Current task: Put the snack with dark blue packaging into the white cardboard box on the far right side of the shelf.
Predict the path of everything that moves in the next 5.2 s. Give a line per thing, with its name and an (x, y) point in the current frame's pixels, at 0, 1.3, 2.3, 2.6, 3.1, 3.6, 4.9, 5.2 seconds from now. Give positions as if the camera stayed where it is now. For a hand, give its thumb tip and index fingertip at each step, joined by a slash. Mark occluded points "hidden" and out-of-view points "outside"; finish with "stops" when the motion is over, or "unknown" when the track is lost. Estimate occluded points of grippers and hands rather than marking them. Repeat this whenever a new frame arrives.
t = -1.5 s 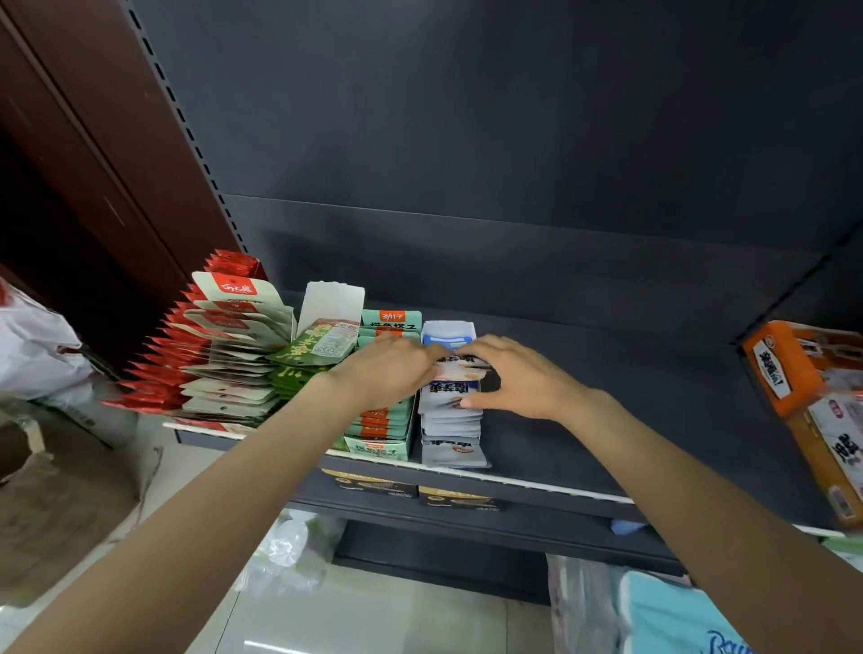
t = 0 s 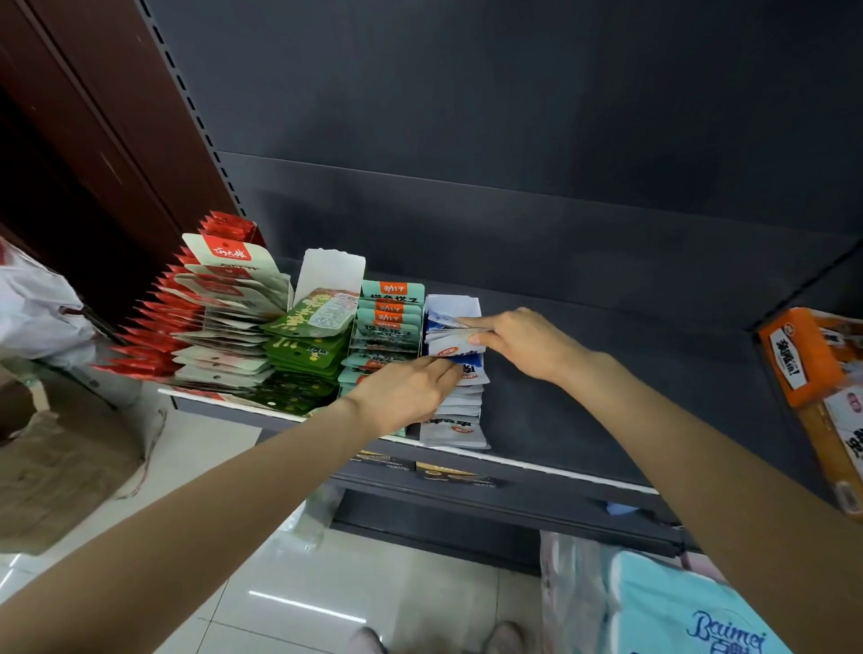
left hand: (402, 413)/(439, 375) (422, 396)/(427, 393) (435, 413)/(458, 374) (436, 408)/(455, 373) (430, 387)/(440, 379) (416, 336)/(447, 321) (460, 382)/(461, 354) (442, 443)/(440, 420)
right hand: (470, 329)/(455, 312) (472, 330)/(457, 310) (471, 334)/(454, 312) (470, 334)/(455, 313) (471, 334)/(456, 313) (470, 301)/(491, 319) (455, 357)/(465, 289) (454, 358)/(468, 291)

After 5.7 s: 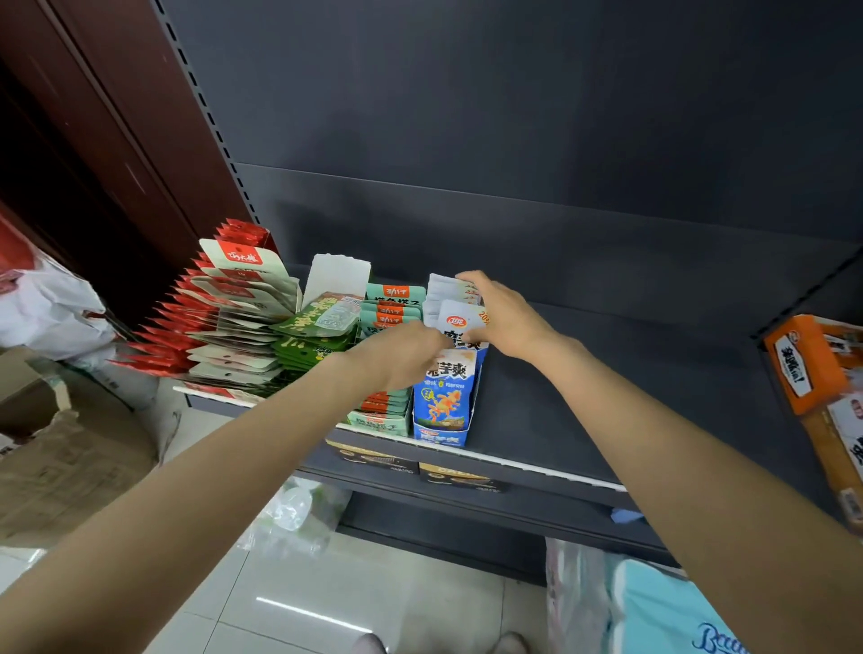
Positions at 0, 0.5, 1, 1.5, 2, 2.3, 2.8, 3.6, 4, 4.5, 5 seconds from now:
left hand: (428, 357)/(442, 353) (425, 382)/(423, 303) (440, 400)/(449, 313) (481, 397)/(461, 290) (483, 393)/(446, 288) (478, 394)/(444, 296) (471, 395)/(439, 299) (459, 375)/(450, 292) (464, 381)/(462, 287) (449, 356)/(453, 279) (454, 357)/(464, 287)
right hand: (464, 340)/(458, 277) (478, 362)/(478, 298) (471, 384)/(451, 324) (469, 334)/(459, 337) (486, 336)/(474, 315) (479, 306)/(466, 304) (451, 320)/(462, 332) (464, 312)/(460, 299) (492, 333)/(478, 278) (464, 355)/(478, 299) (455, 370)/(478, 285)

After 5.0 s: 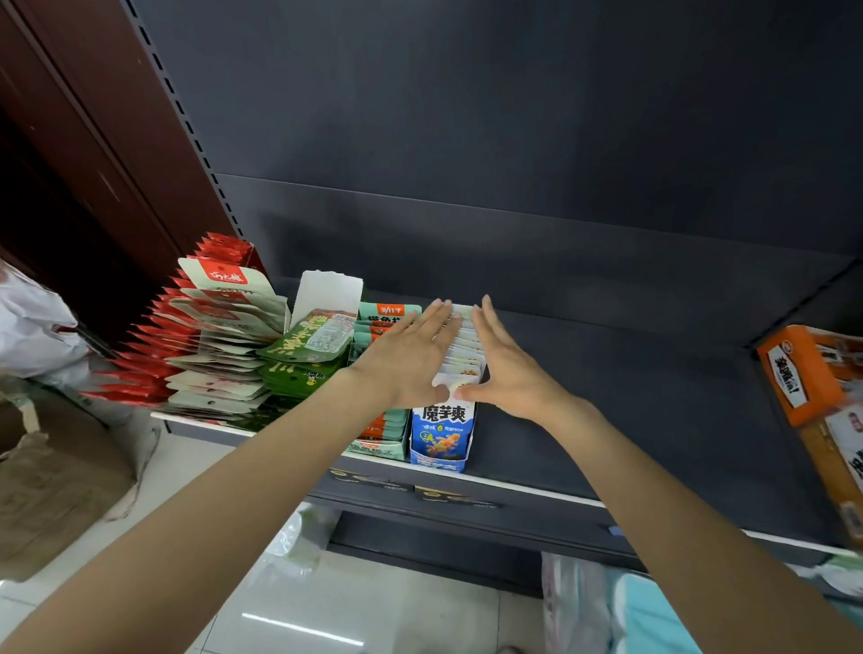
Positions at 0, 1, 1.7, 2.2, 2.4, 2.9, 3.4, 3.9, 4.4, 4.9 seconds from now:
blue and white snack packets: (452, 382) (427, 398) stops
mint green snack packets: (382, 330) (382, 330) (354, 382) (359, 379) (362, 380) (357, 390) (364, 389) (365, 388) stops
left hand: (453, 379)/(462, 305) (362, 330)/(375, 307) (371, 350)/(371, 343) (371, 419)/(378, 374) (371, 407)/(363, 383) (349, 380)/(363, 353) (357, 405)/(363, 403) (348, 393)/(364, 395) (350, 405)/(372, 391) (371, 420)/(365, 408)
right hand: (454, 392)/(475, 302) (416, 339)/(423, 285) (376, 362)/(385, 335) (392, 346)/(383, 323) (391, 349)/(386, 325) (382, 395)/(385, 318) (388, 376)/(385, 326) (389, 366)/(380, 317) (390, 385)/(370, 302) (396, 382)/(370, 305)

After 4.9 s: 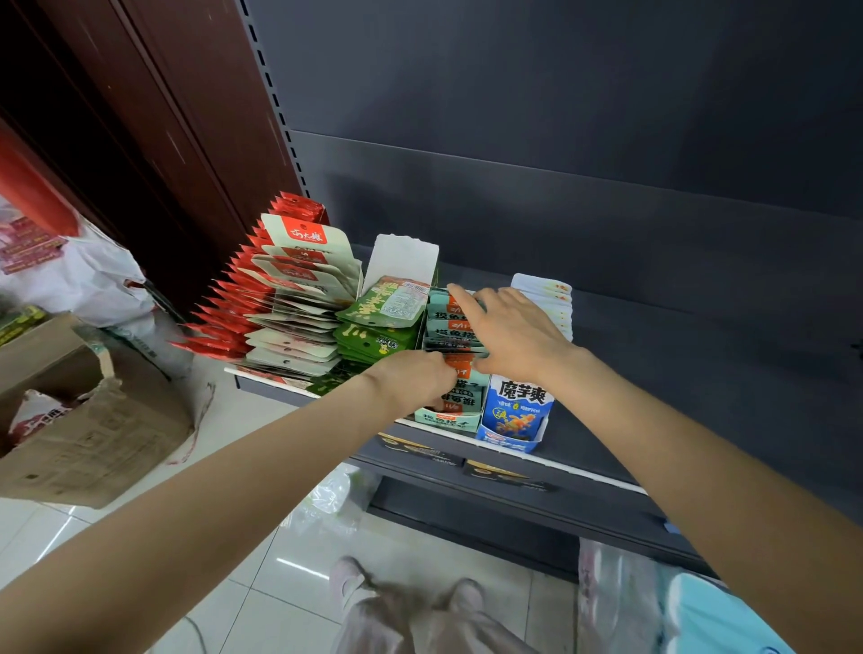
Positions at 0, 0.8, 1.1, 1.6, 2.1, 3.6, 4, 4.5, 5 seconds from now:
left hand: (440, 392)/(432, 380) (440, 399)/(448, 383) (431, 382)/(444, 376) (430, 382)/(451, 385) (436, 376)/(452, 373) (403, 406)/(434, 365) (404, 402)/(420, 391) (450, 394)/(433, 386) (407, 370)/(452, 359)
right hand: (468, 355)/(448, 272) (468, 352)/(452, 272) (467, 354)/(450, 272) (467, 352)/(451, 271) (467, 350)/(451, 275) (474, 344)/(450, 293) (463, 353)/(449, 363) (460, 351)/(474, 354) (458, 349)/(475, 351)

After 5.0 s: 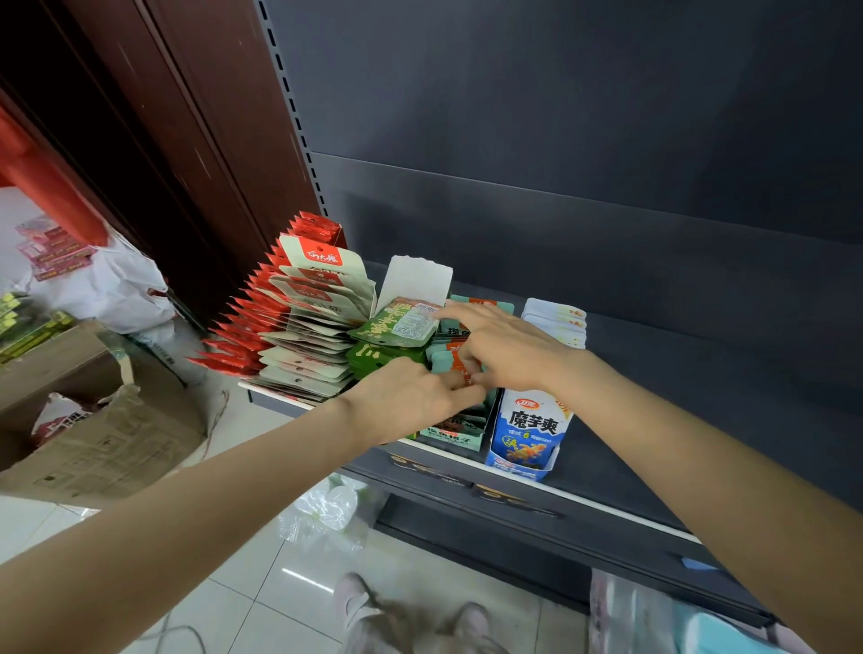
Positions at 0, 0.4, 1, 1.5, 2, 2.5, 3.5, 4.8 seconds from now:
left hand: (417, 393)/(463, 383) (424, 398)/(433, 398) (417, 398)/(449, 387) (452, 376)/(456, 378) (460, 430)/(460, 404) (436, 396)/(448, 386) (436, 401)/(443, 397) (440, 407)/(449, 386)
right hand: (470, 373)/(487, 377) (470, 373)/(484, 376) (473, 371)/(485, 379) (469, 372)/(480, 386) (468, 380)/(481, 384) (471, 365)/(478, 376) (474, 385)/(482, 373) (481, 356)/(479, 342)

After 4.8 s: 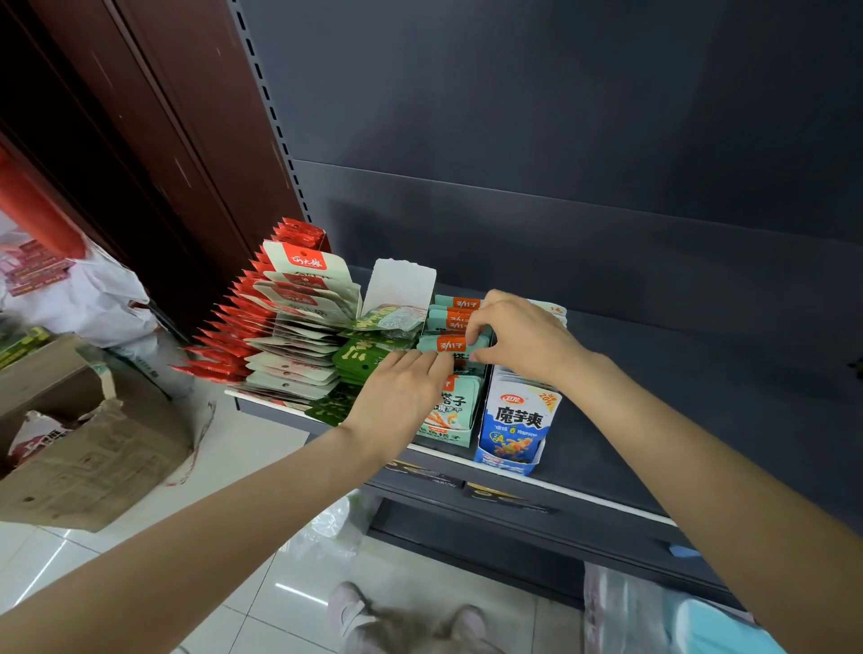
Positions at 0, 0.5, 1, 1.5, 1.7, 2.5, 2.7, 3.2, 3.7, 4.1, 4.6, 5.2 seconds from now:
mint green snack packets: (453, 369) (454, 366) (458, 368) (463, 369) (463, 369) (465, 373) (464, 376) (463, 378) (465, 379) (469, 373) stops
left hand: (428, 406)/(436, 384) (426, 402)/(432, 388) (412, 388)/(451, 329) (455, 399)/(452, 315) (445, 375)/(449, 314) (477, 416)/(452, 303) (475, 416)/(452, 308) (469, 409)/(446, 308) (465, 419)/(451, 309) (478, 340)/(460, 295) (480, 332)/(467, 295) (482, 392)/(462, 316)
right hand: (466, 354)/(464, 341) (461, 343)/(464, 347) (475, 329)/(472, 333) (473, 322)/(471, 311) (471, 324)/(472, 314) (476, 309)/(466, 304) (462, 314)/(464, 319) (458, 326)/(477, 334) (461, 326)/(466, 328) (490, 302)/(486, 324) (483, 321)/(484, 318) (496, 300)/(486, 286)

